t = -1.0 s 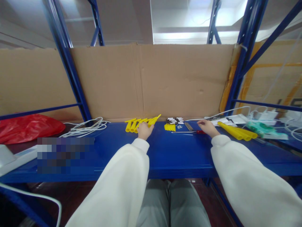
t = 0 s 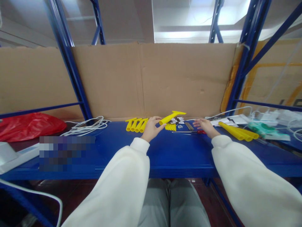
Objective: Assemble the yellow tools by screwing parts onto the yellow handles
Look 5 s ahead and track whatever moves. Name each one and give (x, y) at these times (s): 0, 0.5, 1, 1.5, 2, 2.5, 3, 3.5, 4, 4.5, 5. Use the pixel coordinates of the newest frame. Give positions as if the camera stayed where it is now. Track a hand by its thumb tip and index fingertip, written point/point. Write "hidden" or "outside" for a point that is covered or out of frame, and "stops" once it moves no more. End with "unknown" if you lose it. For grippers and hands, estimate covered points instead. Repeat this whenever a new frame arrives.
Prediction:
yellow T-shaped scraper handle: (170, 118) (174, 127) (165, 128) (158, 139) (159, 139) (160, 140) (161, 135) stops
flat metal scraper blade: (189, 126) (189, 126) (189, 126) (189, 126) (189, 126) (189, 126) (190, 125) (173, 119) (172, 127) stops
left hand: (164, 123)/(164, 122) (169, 131)/(166, 131) (165, 134)/(166, 124) (164, 134)/(166, 128) (165, 137)/(167, 131) (168, 138)/(169, 131) (162, 137)/(167, 129) (165, 134)/(164, 125) (165, 134)/(164, 126) (165, 134)/(165, 125) (166, 134)/(167, 126)
right hand: (196, 119)/(194, 121) (186, 122)/(187, 120) (174, 122)/(174, 119) (171, 129)/(169, 127) (193, 124)/(192, 125) (189, 127)/(193, 126) (191, 123)/(193, 125) (177, 120)/(180, 123) (172, 134)/(176, 135) (171, 137)/(175, 139) (171, 137)/(176, 139)

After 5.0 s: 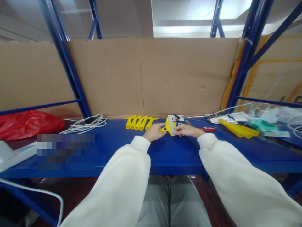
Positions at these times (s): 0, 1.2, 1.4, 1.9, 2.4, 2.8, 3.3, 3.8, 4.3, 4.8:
yellow T-shaped scraper handle: (161, 131) (159, 136) (160, 136) (158, 135) (154, 134) stops
flat metal scraper blade: (172, 125) (175, 133) (176, 133) (172, 130) (168, 130) stops
small yellow clamp plate: hidden hidden hidden hidden hidden hidden hidden hidden (172, 125) (178, 122)
left hand: (166, 132)/(167, 124) (167, 136)/(173, 132) (169, 137)/(174, 130) (167, 133)/(171, 128) (163, 133)/(166, 128) stops
right hand: (171, 135)/(176, 136) (171, 126)/(174, 129) (170, 126)/(175, 128) (179, 119)/(178, 122) unknown

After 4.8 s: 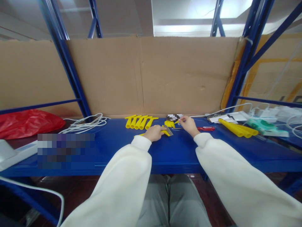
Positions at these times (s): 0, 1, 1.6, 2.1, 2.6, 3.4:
small yellow clamp plate: (178, 122) (174, 121) (170, 128) (172, 126) (172, 127) (169, 128)
right hand: (179, 120)/(178, 120) (174, 119)/(176, 116) (169, 126)/(168, 122) (171, 123)/(171, 121) (171, 123)/(171, 122) (169, 128)/(169, 127)

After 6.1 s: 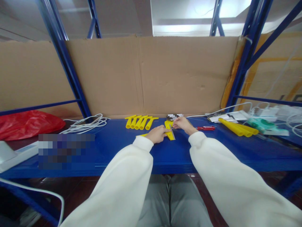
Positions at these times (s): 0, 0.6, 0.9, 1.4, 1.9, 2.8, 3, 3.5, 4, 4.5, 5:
yellow T-shaped scraper handle: (157, 134) (155, 134) (155, 134) (155, 133) (155, 133) (155, 133) (155, 133) (155, 133) (155, 132) (157, 134) (154, 126)
small yellow clamp plate: (170, 134) (171, 134) (171, 134) (171, 135) (171, 135) (171, 135) (171, 135) (171, 134) (171, 131) (170, 133) (162, 117)
left hand: (166, 135)/(171, 131) (166, 134)/(171, 131) (166, 134)/(170, 131) (166, 135)/(171, 133) (166, 135)/(171, 132) (166, 136)/(171, 134) (166, 136)/(172, 134) (166, 134)/(171, 132) (166, 131)/(170, 129) (165, 133)/(168, 127) (162, 120)/(163, 116)
right hand: (174, 124)/(172, 123) (183, 126)/(177, 125) (181, 125)/(178, 126) (180, 127)/(180, 127) unknown

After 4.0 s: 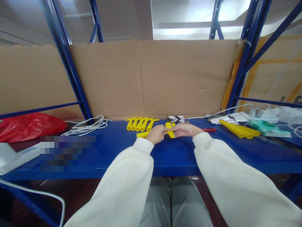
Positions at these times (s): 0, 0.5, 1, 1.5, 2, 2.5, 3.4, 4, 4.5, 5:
yellow T-shaped scraper handle: (156, 134) (158, 135) (154, 128) (156, 133) (158, 141) stops
flat metal scraper blade: hidden hidden hidden (156, 113) (165, 124) (164, 124) (165, 125) (164, 122) stops
small yellow clamp plate: (171, 133) (171, 134) (163, 118) (156, 115) (164, 126) (163, 127) (164, 127) (163, 125) stops
left hand: (166, 132)/(170, 130) (165, 135)/(168, 128) (163, 122)/(164, 117) (159, 120)/(158, 119) (165, 131)/(166, 129) (163, 132)/(165, 129) (165, 132)/(166, 130) (166, 131)/(167, 128) (167, 129)/(165, 125) unknown
right hand: (170, 131)/(168, 130) (168, 132)/(170, 130) (183, 123)/(181, 124) (184, 126)/(180, 125) (185, 126)/(183, 128) (171, 125)/(172, 128) (167, 130)/(169, 129) (167, 128)/(170, 128) (166, 125)/(169, 126) (166, 124)/(170, 126)

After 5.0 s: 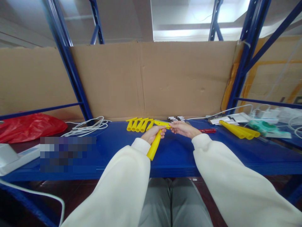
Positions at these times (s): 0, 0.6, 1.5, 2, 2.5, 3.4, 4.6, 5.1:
small yellow clamp plate: (162, 124) (161, 124) (161, 125) (158, 125) (158, 126) (158, 126) (157, 125) (155, 126)
red-handled screwdriver: (201, 131) (201, 131) (201, 131) (201, 131) (199, 131) (193, 129) (190, 129) (188, 132)
right hand: (166, 125)/(170, 126) (165, 126)/(170, 127) (165, 125)/(169, 127) (197, 127)/(199, 128) (198, 132)/(199, 132) (192, 131)/(194, 130) (190, 129)/(188, 130) (189, 133)/(189, 131)

